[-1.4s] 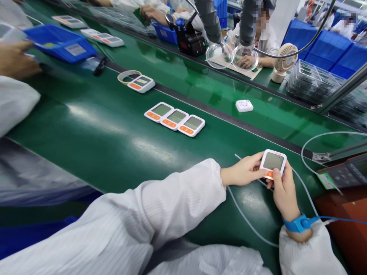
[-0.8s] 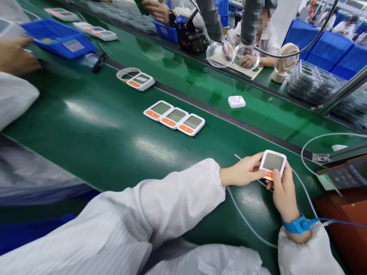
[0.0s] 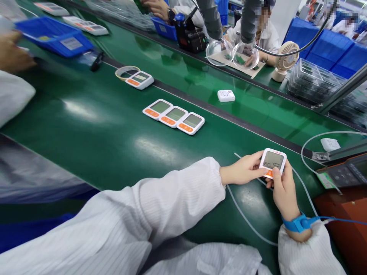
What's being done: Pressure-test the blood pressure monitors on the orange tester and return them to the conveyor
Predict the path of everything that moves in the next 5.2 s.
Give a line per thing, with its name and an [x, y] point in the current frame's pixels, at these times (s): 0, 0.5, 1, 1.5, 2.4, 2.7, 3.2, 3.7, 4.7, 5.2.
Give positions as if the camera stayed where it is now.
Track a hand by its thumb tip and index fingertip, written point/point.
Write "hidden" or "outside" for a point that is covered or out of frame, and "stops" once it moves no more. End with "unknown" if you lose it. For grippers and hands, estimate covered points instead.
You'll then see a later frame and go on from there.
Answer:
white and orange blood pressure monitor: [273, 163] [273, 162] [289, 158] stops
white and orange blood pressure monitor: [191, 123] [191, 123] [191, 123] [192, 122] [260, 168] [257, 164] [260, 171] stops
thin translucent air tube: [239, 156] [239, 156] [239, 156] [255, 167] [277, 172] [275, 170] [276, 175] [275, 178] stops
left hand: [271, 173]/[276, 157] [269, 173]/[272, 153] [268, 186]/[271, 183] [214, 134]/[213, 120] [264, 167]/[269, 155] [263, 159]/[265, 151] [271, 169]/[271, 159] [267, 161]/[271, 158] [267, 164]/[272, 160] [268, 164]/[273, 161]
right hand: [274, 169]/[277, 158] [276, 168]/[284, 156] [281, 167]/[288, 153] [263, 173]/[258, 167] [280, 175]/[274, 166] [280, 173]/[274, 166] [272, 176]/[268, 171] [268, 175]/[268, 175] [269, 176]/[267, 179] [268, 177]/[266, 179]

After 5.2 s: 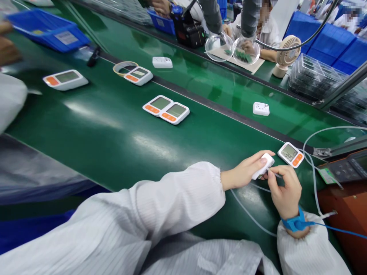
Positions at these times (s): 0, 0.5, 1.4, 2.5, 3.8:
white and orange blood pressure monitor: [263, 166] [263, 167] [263, 164] [269, 161] [269, 161]
left hand: [270, 159]/[275, 156] [271, 160]/[276, 156] [266, 161]/[265, 143] [270, 172]/[267, 148] [270, 172]/[267, 148]
right hand: [271, 172]/[269, 174] [269, 172]/[268, 174] [270, 171]/[272, 167] [275, 166]/[276, 154] [274, 166]/[276, 154]

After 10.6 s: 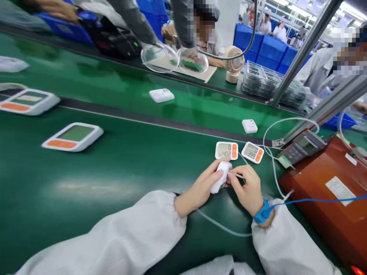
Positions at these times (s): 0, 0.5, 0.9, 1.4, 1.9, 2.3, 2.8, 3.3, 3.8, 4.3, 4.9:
white and orange blood pressure monitor: [221, 176] [221, 177] [222, 178] [222, 178] [222, 178] [223, 178] [223, 178] [221, 173] [230, 173] stops
thin translucent air tube: [239, 176] [238, 179] [238, 182] [237, 182] [237, 180] [238, 181] [237, 182] [237, 166] hidden hidden hidden
left hand: [225, 169]/[230, 161] [225, 168]/[231, 161] [225, 169]/[232, 163] [225, 170]/[232, 162] [225, 169]/[232, 161] [224, 171]/[233, 162] [225, 172]/[232, 162] [228, 173]/[222, 155] [232, 186]/[231, 157] stops
right hand: [231, 174]/[229, 178] [230, 177]/[228, 179] [229, 179]/[227, 184] [229, 180]/[226, 182] [231, 178]/[229, 182] [230, 179]/[228, 184] [229, 180]/[227, 184] [224, 186]/[228, 165] [236, 174]/[239, 157] stops

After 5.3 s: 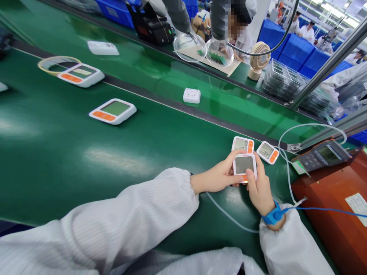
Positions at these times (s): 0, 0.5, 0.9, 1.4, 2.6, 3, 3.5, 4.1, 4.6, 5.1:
white and orange blood pressure monitor: [245, 167] [245, 168] [245, 168] [245, 167] [260, 171] stops
white and orange blood pressure monitor: [113, 111] [113, 111] [113, 111] [113, 111] [113, 111] [113, 111] [116, 108] [220, 151] [233, 171] [235, 175]
thin translucent air tube: [230, 218] [230, 218] [230, 218] [230, 218] [230, 218] [230, 218] [228, 185] [242, 213] [243, 218] [241, 220]
left hand: [248, 179]/[247, 154] [247, 179]/[247, 153] [247, 178]/[247, 153] [248, 179]/[247, 153] [248, 178]/[250, 172] [236, 155]/[234, 160] [149, 114]/[132, 104] [222, 152]/[220, 134] [238, 163]/[244, 157] [242, 167]/[247, 162]
right hand: [248, 170]/[252, 155] [248, 170]/[252, 154] [248, 170]/[252, 154] [248, 170]/[251, 154] [264, 167]/[269, 163] [214, 211]/[214, 193] [227, 192]/[221, 189] [241, 182]/[234, 178] [243, 178]/[240, 177] [244, 178]/[242, 180]

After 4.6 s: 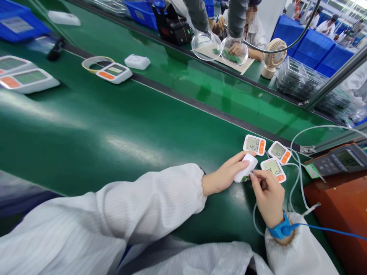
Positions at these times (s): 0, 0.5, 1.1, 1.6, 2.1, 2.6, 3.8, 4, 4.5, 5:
white and orange blood pressure monitor: [245, 168] [248, 172] [248, 173] [248, 173] [247, 172] [248, 172] [244, 165] [248, 167] [254, 168] [253, 167]
thin translucent air tube: [254, 214] [252, 216] [250, 216] [246, 216] [242, 216] [243, 217] [248, 212] stops
left hand: [251, 161]/[255, 155] [255, 165]/[258, 160] [255, 166]/[259, 162] [255, 166]/[260, 161] [254, 164]/[259, 159] [254, 166]/[259, 160] [255, 170]/[248, 148] [255, 166]/[252, 153] [253, 180]/[259, 152] [253, 179]/[258, 152]
right hand: [254, 176]/[251, 174] [256, 176]/[253, 178] [257, 177]/[254, 179] [255, 177]/[253, 180] [254, 178]/[253, 178] [255, 177]/[253, 180] [248, 184]/[255, 165] [249, 180]/[260, 158] [259, 176]/[266, 157] [258, 176]/[267, 158]

